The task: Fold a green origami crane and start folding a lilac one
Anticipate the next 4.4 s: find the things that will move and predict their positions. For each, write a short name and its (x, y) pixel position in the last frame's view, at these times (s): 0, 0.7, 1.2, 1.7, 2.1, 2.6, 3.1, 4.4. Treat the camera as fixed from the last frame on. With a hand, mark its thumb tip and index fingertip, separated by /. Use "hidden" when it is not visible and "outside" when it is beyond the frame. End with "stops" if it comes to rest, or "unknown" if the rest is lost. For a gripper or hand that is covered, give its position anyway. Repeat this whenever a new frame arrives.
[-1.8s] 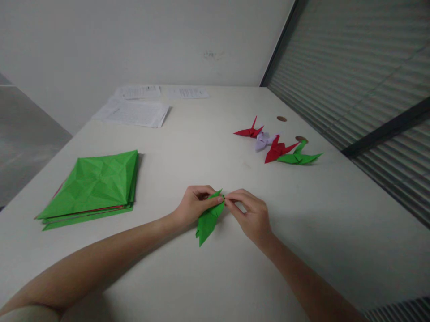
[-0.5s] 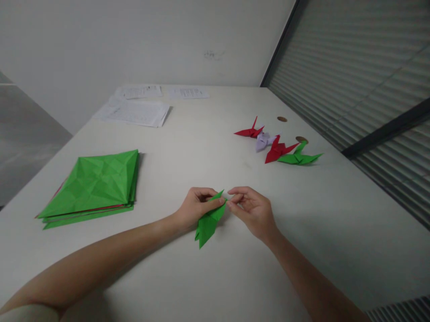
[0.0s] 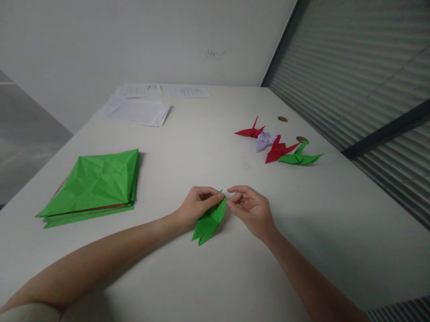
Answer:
green origami crane: (210, 219) (213, 217) (214, 221) (221, 208) (219, 197) (221, 198) (224, 196) (230, 203)
left hand: (228, 196)/(224, 203) (229, 200)/(222, 202) (229, 203)/(223, 206) (230, 203)/(228, 198) (222, 188)/(221, 191) (221, 188)/(224, 188) (227, 201)/(225, 195) (231, 205)/(227, 222)
right hand: (226, 201)/(227, 192) (225, 200)/(228, 204) (225, 200)/(229, 204) (235, 191)/(238, 196) (242, 185)/(238, 185) (227, 207)/(228, 195) (231, 208)/(234, 196) (231, 190)/(233, 203)

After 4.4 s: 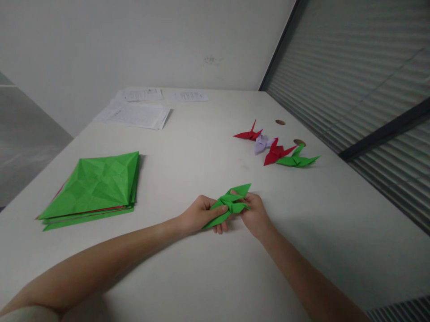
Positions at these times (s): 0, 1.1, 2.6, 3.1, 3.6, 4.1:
right hand: (230, 192)/(232, 204) (230, 193)/(231, 204) (238, 188)/(235, 197) (240, 187)/(240, 197) (240, 186)/(243, 197) (237, 188)/(235, 195)

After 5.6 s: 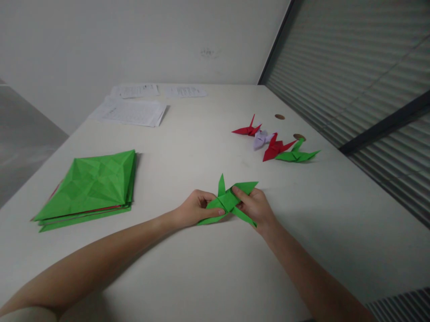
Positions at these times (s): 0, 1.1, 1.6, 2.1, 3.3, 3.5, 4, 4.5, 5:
green origami crane: (228, 201) (230, 194) (229, 198) (225, 198) (224, 200) (225, 199) (226, 200) (232, 192) (224, 179)
left hand: (226, 213)/(222, 215) (224, 205)/(220, 208) (224, 205)/(221, 206) (224, 208)/(214, 210) (226, 207)/(216, 211) (223, 200)/(214, 209) (223, 198)/(215, 209) (221, 195)/(216, 202) (219, 194)/(210, 184)
right hand: (232, 187)/(233, 192) (238, 183)/(238, 188) (228, 196)/(228, 197) (227, 196)/(228, 197) (226, 198)/(225, 189) (227, 195)/(226, 188) (230, 189)/(230, 193) (240, 180)/(241, 184) (236, 185)/(238, 177)

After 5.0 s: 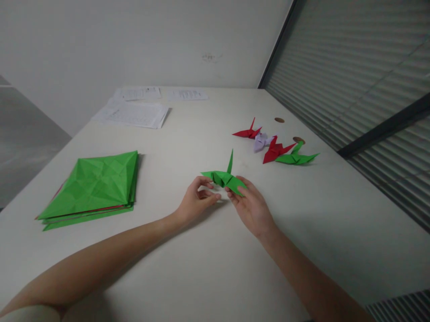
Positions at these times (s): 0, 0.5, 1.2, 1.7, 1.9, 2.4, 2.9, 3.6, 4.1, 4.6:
green origami crane: (225, 180) (216, 181) (243, 141) (257, 135) (258, 136) (255, 138) (254, 138) (264, 138) stops
left hand: (220, 195)/(212, 185) (211, 181)/(206, 182) (213, 183)/(209, 183) (213, 182)/(210, 183) (214, 183)/(210, 184) (215, 185)/(211, 185) (215, 185)/(212, 186) (215, 192)/(215, 193) (200, 220)/(204, 218) (117, 202)/(118, 184)
right hand: (238, 186)/(239, 179) (225, 194)/(223, 190) (238, 147)/(246, 146) (254, 138)/(261, 139) (255, 138)/(260, 139) (258, 159)/(261, 151) (248, 153)/(250, 146) (223, 172)/(222, 170) (222, 181)/(219, 183) (218, 183)/(215, 186)

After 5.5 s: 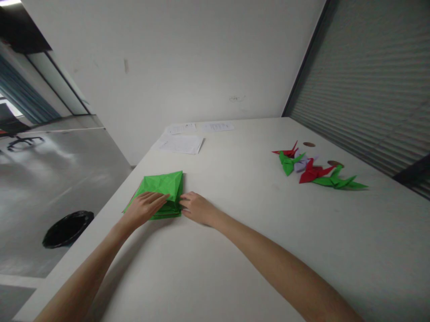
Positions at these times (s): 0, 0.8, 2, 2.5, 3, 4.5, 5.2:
lilac origami sheet: hidden hidden (168, 195) (172, 195) (245, 197) (250, 211) (250, 211)
left hand: (164, 204)/(169, 198) (168, 212)/(171, 205) (157, 195)/(160, 192) (160, 198)/(162, 195) (198, 170)/(227, 172) (251, 222)/(251, 199) (252, 218)/(255, 199)
right hand: (182, 211)/(181, 208) (181, 210)/(177, 210) (177, 207)/(177, 208) (191, 191)/(189, 193) (269, 150)/(271, 154) (238, 208)/(239, 192) (254, 215)/(255, 198)

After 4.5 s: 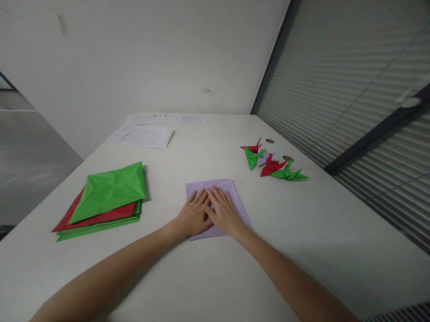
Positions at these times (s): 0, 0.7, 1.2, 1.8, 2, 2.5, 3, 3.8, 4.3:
lilac origami sheet: (216, 207) (216, 207) (217, 206) (217, 206) (218, 204) (231, 196) (223, 211) (222, 200) (228, 191)
left hand: (216, 218)/(217, 195) (216, 215)/(220, 195) (218, 238)/(220, 206) (197, 195)/(194, 187) (200, 200)/(197, 184) (198, 189)/(200, 188) (201, 219)/(215, 211) (203, 209)/(210, 209) (204, 195)/(202, 199)
right hand: (203, 205)/(206, 188) (219, 211)/(221, 193) (234, 205)/(237, 189) (238, 202)/(241, 196) (236, 203)/(238, 197) (252, 193)/(251, 191) (247, 216)/(238, 209) (247, 210)/(242, 209) (248, 193)/(250, 202)

